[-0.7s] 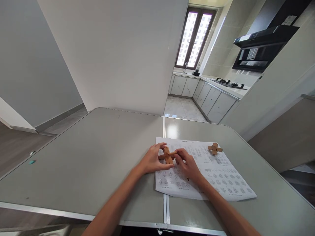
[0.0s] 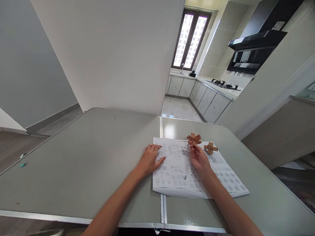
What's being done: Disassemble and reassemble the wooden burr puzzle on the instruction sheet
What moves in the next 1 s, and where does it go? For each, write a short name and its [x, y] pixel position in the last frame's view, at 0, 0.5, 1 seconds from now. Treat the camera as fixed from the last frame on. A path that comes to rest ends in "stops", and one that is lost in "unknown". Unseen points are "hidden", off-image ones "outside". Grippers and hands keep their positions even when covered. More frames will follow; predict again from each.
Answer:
wooden burr puzzle: [194, 140] [203, 145] [201, 145]

